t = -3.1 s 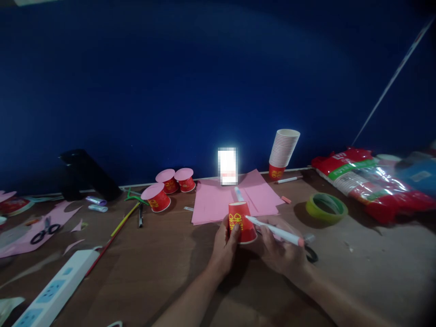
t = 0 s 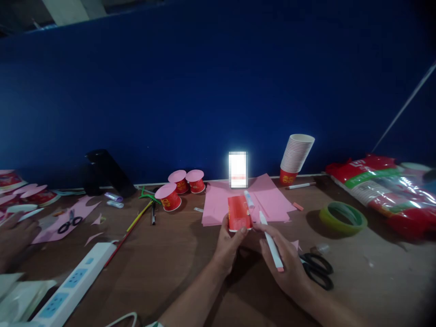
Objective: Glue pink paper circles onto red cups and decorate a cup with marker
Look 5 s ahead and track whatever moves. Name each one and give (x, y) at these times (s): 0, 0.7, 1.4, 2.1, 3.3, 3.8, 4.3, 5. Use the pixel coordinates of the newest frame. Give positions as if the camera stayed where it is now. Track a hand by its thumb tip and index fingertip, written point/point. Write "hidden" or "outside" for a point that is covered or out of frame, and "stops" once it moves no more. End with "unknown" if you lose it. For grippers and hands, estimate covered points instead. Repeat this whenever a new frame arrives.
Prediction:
red paper cup with gold print: (239, 213) (241, 212) (241, 213) (242, 212) (239, 217) (239, 220) (244, 222) (245, 222)
white marker with pink end: (271, 243) (272, 242) (272, 244) (272, 243) (268, 248) (278, 254) stops
left hand: (244, 225)/(236, 210) (244, 225)/(236, 208) (246, 227)/(238, 211) (242, 225)/(242, 215) (227, 215)/(245, 215) (226, 214)/(243, 215) (230, 214)/(246, 218) (232, 215)/(246, 217)
right hand: (264, 241)/(257, 227) (264, 243)/(258, 228) (265, 242)/(257, 227) (264, 243)/(257, 227) (262, 248)/(254, 232) (270, 249)/(259, 238) (270, 249)/(261, 242) (268, 250)/(261, 248)

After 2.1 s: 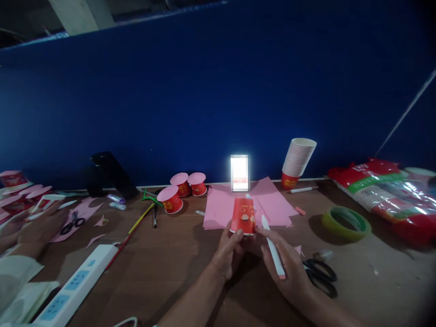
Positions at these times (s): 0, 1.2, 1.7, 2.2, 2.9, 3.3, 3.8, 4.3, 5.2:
red paper cup with gold print: (243, 216) (240, 221) (241, 224) (245, 226) stops
white marker with pink end: (273, 248) (269, 253) (280, 259) (283, 260) (281, 258) (281, 259) (280, 258) (279, 257) (282, 256)
left hand: (243, 230)/(244, 219) (229, 219)/(246, 219) (228, 218)/(245, 219) (232, 218)/(248, 222) (233, 219)/(247, 221) (235, 220)/(249, 224) (237, 221)/(249, 224) stops
right hand: (266, 248)/(259, 232) (263, 253)/(256, 236) (271, 254)/(260, 243) (272, 255)/(263, 248) (270, 256)/(263, 253) (270, 256)/(263, 253) (270, 255)/(263, 251) (269, 254)/(262, 251) (272, 250)/(266, 251)

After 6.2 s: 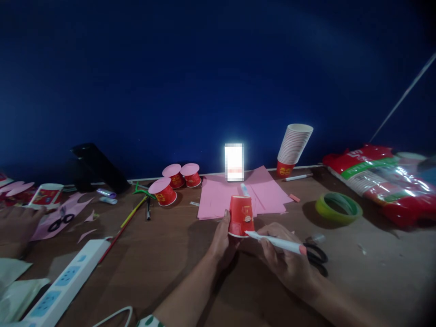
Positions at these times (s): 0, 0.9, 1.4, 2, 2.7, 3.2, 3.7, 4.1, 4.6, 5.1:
white marker with pink end: (276, 242) (277, 240) (277, 238) (277, 236) (278, 235) (279, 234) (278, 233) (277, 232) (279, 232) hidden
right hand: (265, 238)/(259, 238) (268, 235)/(262, 239) (266, 234)/(263, 238) (267, 232)/(263, 238) (269, 231)/(264, 238) (270, 230)/(265, 236) unknown

